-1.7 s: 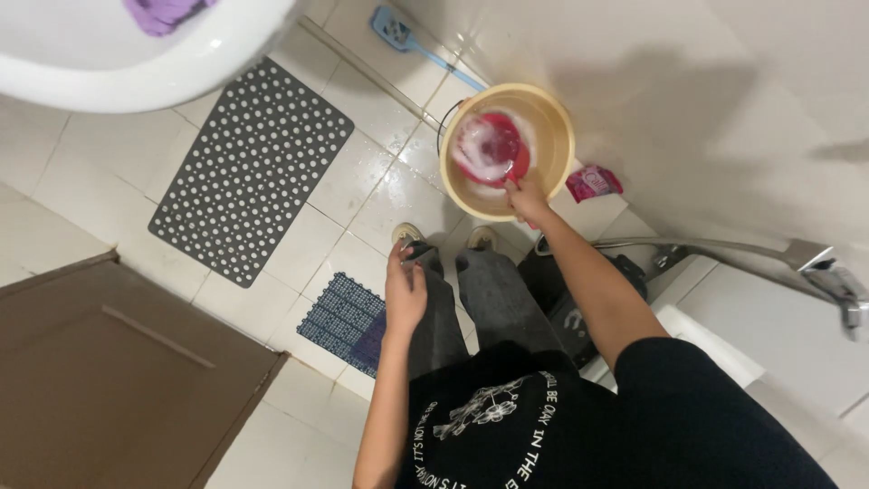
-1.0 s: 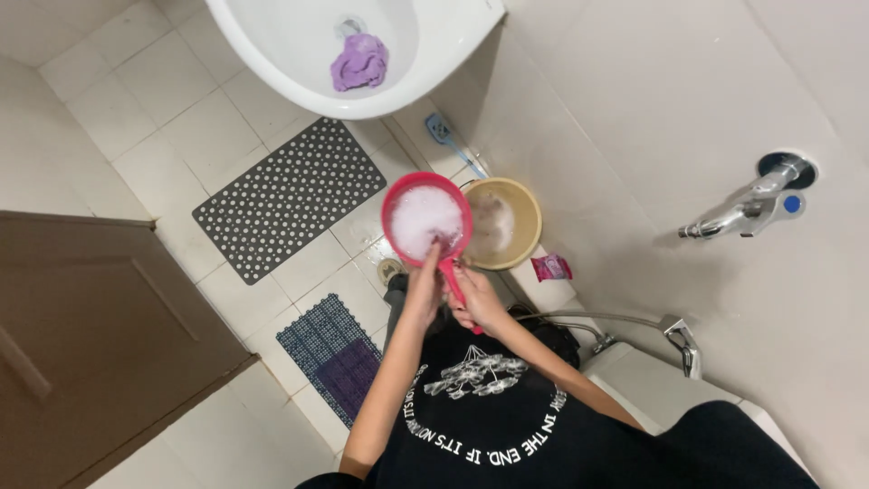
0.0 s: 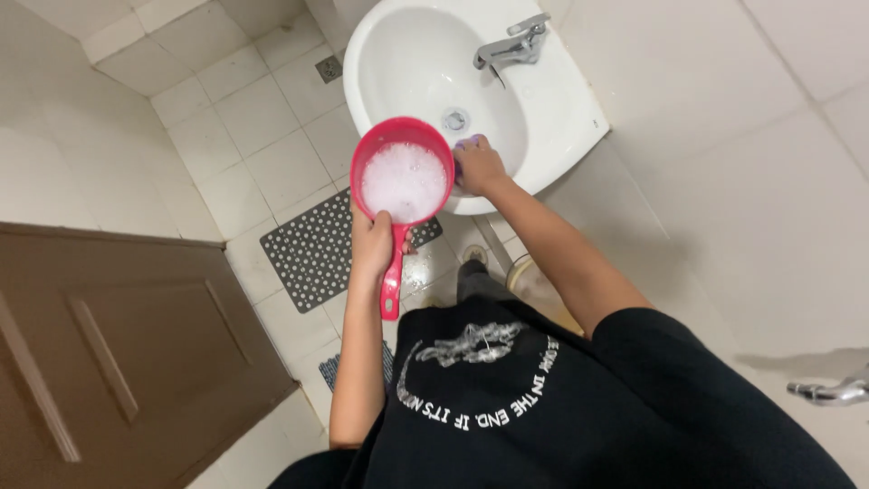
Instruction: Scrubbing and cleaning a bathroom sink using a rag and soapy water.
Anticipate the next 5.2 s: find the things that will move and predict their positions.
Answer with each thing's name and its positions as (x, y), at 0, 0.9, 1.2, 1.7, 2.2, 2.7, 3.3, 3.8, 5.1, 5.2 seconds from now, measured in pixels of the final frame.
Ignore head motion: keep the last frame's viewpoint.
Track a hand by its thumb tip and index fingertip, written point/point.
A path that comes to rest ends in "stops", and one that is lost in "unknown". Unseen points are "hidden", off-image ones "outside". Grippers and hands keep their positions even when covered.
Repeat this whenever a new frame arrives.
red plastic water dipper: (402, 177) (448, 168) (456, 161) (459, 185) stops
purple rag: (463, 152) (436, 143) (440, 157) (446, 106) (459, 125) (439, 133) (419, 121) (440, 153) (467, 127) (465, 128)
left hand: (384, 216)/(367, 181) (444, 181)/(409, 153) (452, 190)/(416, 171) (451, 137)/(427, 118) (416, 132)/(409, 144) (396, 101)/(388, 117) (448, 122)/(444, 122) (414, 135)/(438, 135) (462, 149)/(451, 115) (462, 161)/(447, 124)
right hand: (451, 179)/(445, 152) (450, 148)/(449, 133) (457, 190)/(444, 140) (459, 100)/(452, 94) (473, 110)/(491, 105) (460, 172)/(465, 147) (395, 130)/(415, 140) (438, 125)/(440, 127) (499, 103)/(463, 105) (489, 99)/(469, 101)

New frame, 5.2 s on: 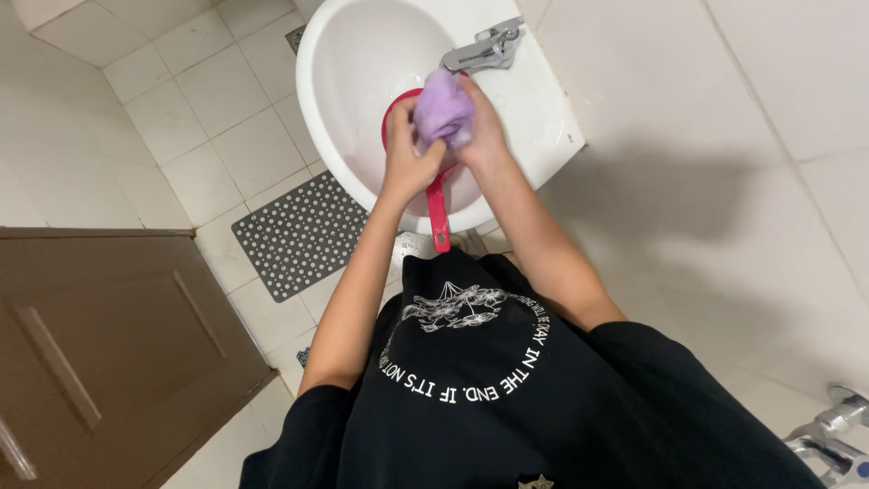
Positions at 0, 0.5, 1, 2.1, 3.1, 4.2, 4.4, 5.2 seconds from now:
red plastic water dipper: (420, 144) (420, 144) (420, 144) (450, 154) (442, 139) (271, 169) (266, 177) (257, 200)
purple rag: (443, 109) (420, 131) (492, 97) (550, 93) (526, 107) (445, 212) (397, 187) (425, 166)
left hand: (438, 139)/(422, 101) (389, 101)/(407, 97) (498, 122)/(486, 98) (444, 184)/(413, 181) (429, 168)/(447, 194) (285, 217)/(314, 237) (282, 226)/(314, 241) (280, 246)/(310, 258)
right hand: (464, 76)/(444, 79) (416, 73)/(420, 87) (501, 86)/(495, 78) (503, 131)/(524, 97) (493, 154)/(497, 121) (462, 241)/(431, 216) (408, 238)/(378, 219) (426, 197)/(425, 180)

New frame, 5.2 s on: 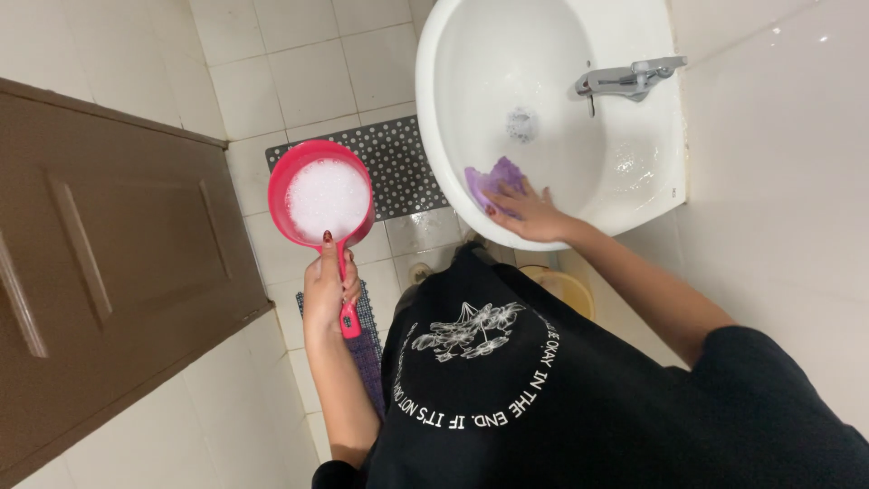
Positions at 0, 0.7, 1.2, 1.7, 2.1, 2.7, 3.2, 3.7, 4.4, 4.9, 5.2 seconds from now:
red plastic water dipper: (322, 200) (366, 182) (357, 171) (353, 166) (359, 171) (375, 159) (402, 151) (407, 168) (361, 170) (345, 196) (361, 197)
purple rag: (494, 183) (478, 184) (419, 87) (427, 149) (410, 35) (431, 27) (487, 174) (449, 106) (450, 174) (514, 94) (490, 211)
left hand: (325, 240)/(352, 259) (366, 228)/(393, 247) (363, 220)/(393, 240) (361, 218)/(391, 240) (368, 222)/(393, 244) (378, 216)/(403, 238) (396, 209)/(419, 238) (401, 224)/(423, 252) (357, 226)/(385, 251) (345, 248)/(372, 272) (357, 249)/(382, 277)
right hand: (486, 221)/(486, 194) (490, 211)/(474, 185) (411, 127)/(414, 79) (433, 193)/(424, 151) (403, 65)/(400, 24) (411, 39)/outside (454, 206)/(445, 175) (433, 141)/(427, 109) (439, 196)/(445, 159) (520, 123)/(499, 96) (491, 231)/(492, 219)

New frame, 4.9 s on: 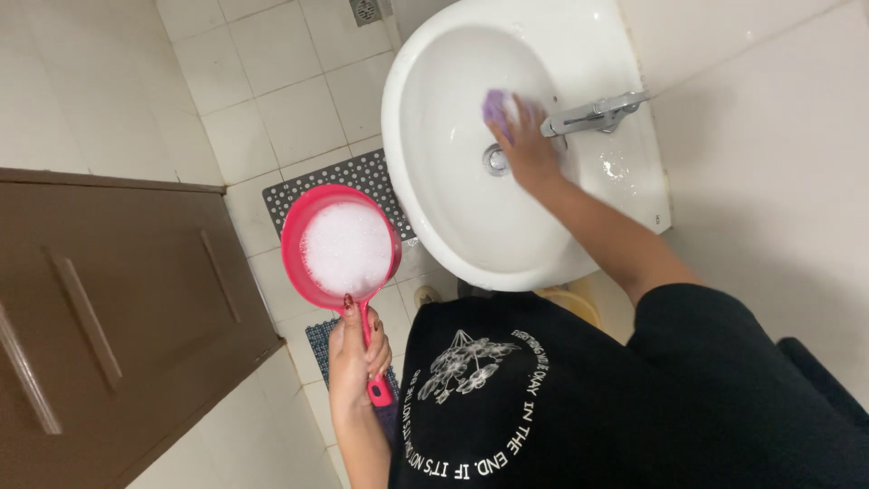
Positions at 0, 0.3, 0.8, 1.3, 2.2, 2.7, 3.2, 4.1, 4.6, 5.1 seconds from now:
red plastic water dipper: (341, 251) (352, 244) (389, 217) (384, 210) (433, 183) (436, 180) (432, 174) (443, 136) (446, 125) (460, 96)
purple rag: (504, 114) (491, 236) (551, 172) (528, 150) (547, 232) (567, 175) (575, 223) (531, 265) (437, 301) (472, 298)
left hand: (346, 304)/(376, 325) (357, 305)/(386, 329) (392, 295)/(415, 322) (392, 286)/(414, 313) (441, 249)/(453, 278) (448, 240)/(460, 265) (443, 232)/(456, 256) (428, 179)/(438, 216) (413, 165)/(396, 181) (320, 268)/(316, 258)
right hand: (513, 142)/(489, 117) (494, 257)/(494, 243) (550, 184)/(552, 152) (546, 166)/(556, 131) (563, 243)/(571, 208) (549, 196)/(569, 159) (571, 245)/(577, 218) (528, 278)/(535, 257) (432, 324)/(425, 277) (472, 330)/(468, 286)

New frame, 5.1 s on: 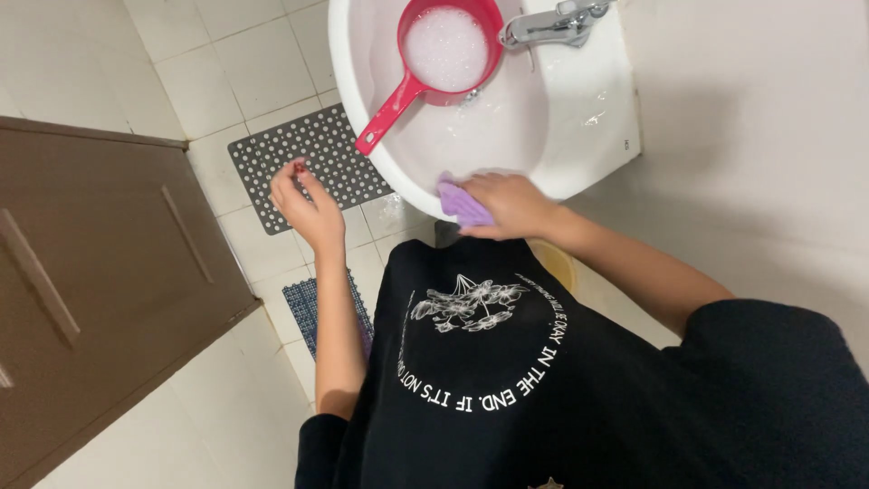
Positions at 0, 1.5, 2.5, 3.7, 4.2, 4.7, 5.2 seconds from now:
purple rag: (463, 202) (354, 117) outside (554, 86) (606, 107) (594, 76) (590, 32)
left hand: (306, 173)/(302, 164) (334, 122)/(349, 106) outside (499, 150)/(505, 96) (528, 174)/(518, 160) (530, 192)/(514, 155) (553, 168)/(529, 110)
right hand: (465, 235)/(459, 191) (416, 132)/(413, 103) (402, 127)/(415, 107) (557, 51)/(549, 50) (580, 129)/(598, 97) (590, 101)/(600, 70) (583, 69)/(597, 32)

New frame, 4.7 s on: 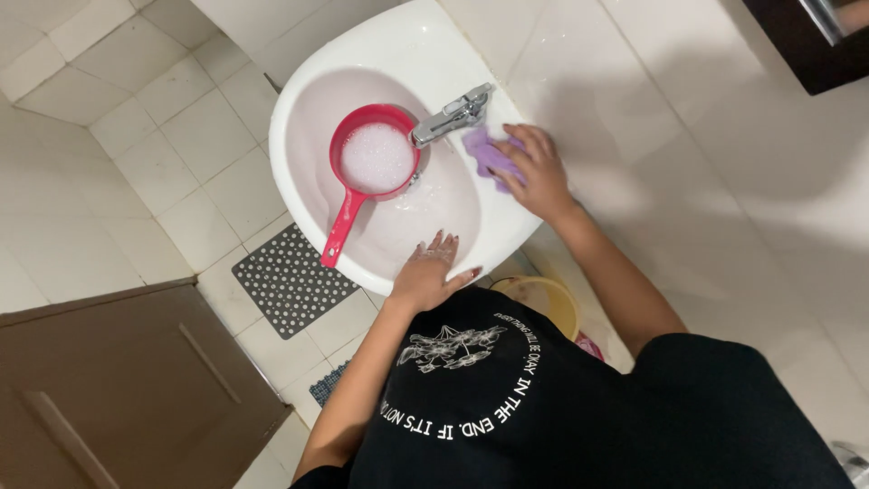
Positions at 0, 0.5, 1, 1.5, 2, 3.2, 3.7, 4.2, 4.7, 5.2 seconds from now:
red plastic water dipper: (373, 155) (373, 155) (373, 155) (373, 155) (373, 155) (373, 155) (373, 155) (373, 155) (370, 137) (361, 179)
purple rag: (492, 155) (471, 123) (461, 90) (440, 115) (357, 48) (257, 165) (239, 202) (265, 198) (365, 139) (355, 172)
left hand: (471, 271)/(450, 238) (482, 246)/(444, 201) (477, 240)/(445, 202) (381, 238)/(377, 215) (265, 202)/(239, 186) (268, 218)/(285, 215) (303, 263)/(322, 259) (301, 258)/(281, 245) (373, 194)/(365, 199) (367, 248)/(364, 256)
right hand: (497, 175)/(494, 149) (479, 153)/(477, 122) (469, 115)/(468, 83) (444, 111)/(439, 92) (351, 51)/(353, 22) (248, 167)/(257, 152) (220, 210)/(241, 189) (259, 184)/(253, 177) (373, 159)/(361, 141) (372, 212)/(361, 159)

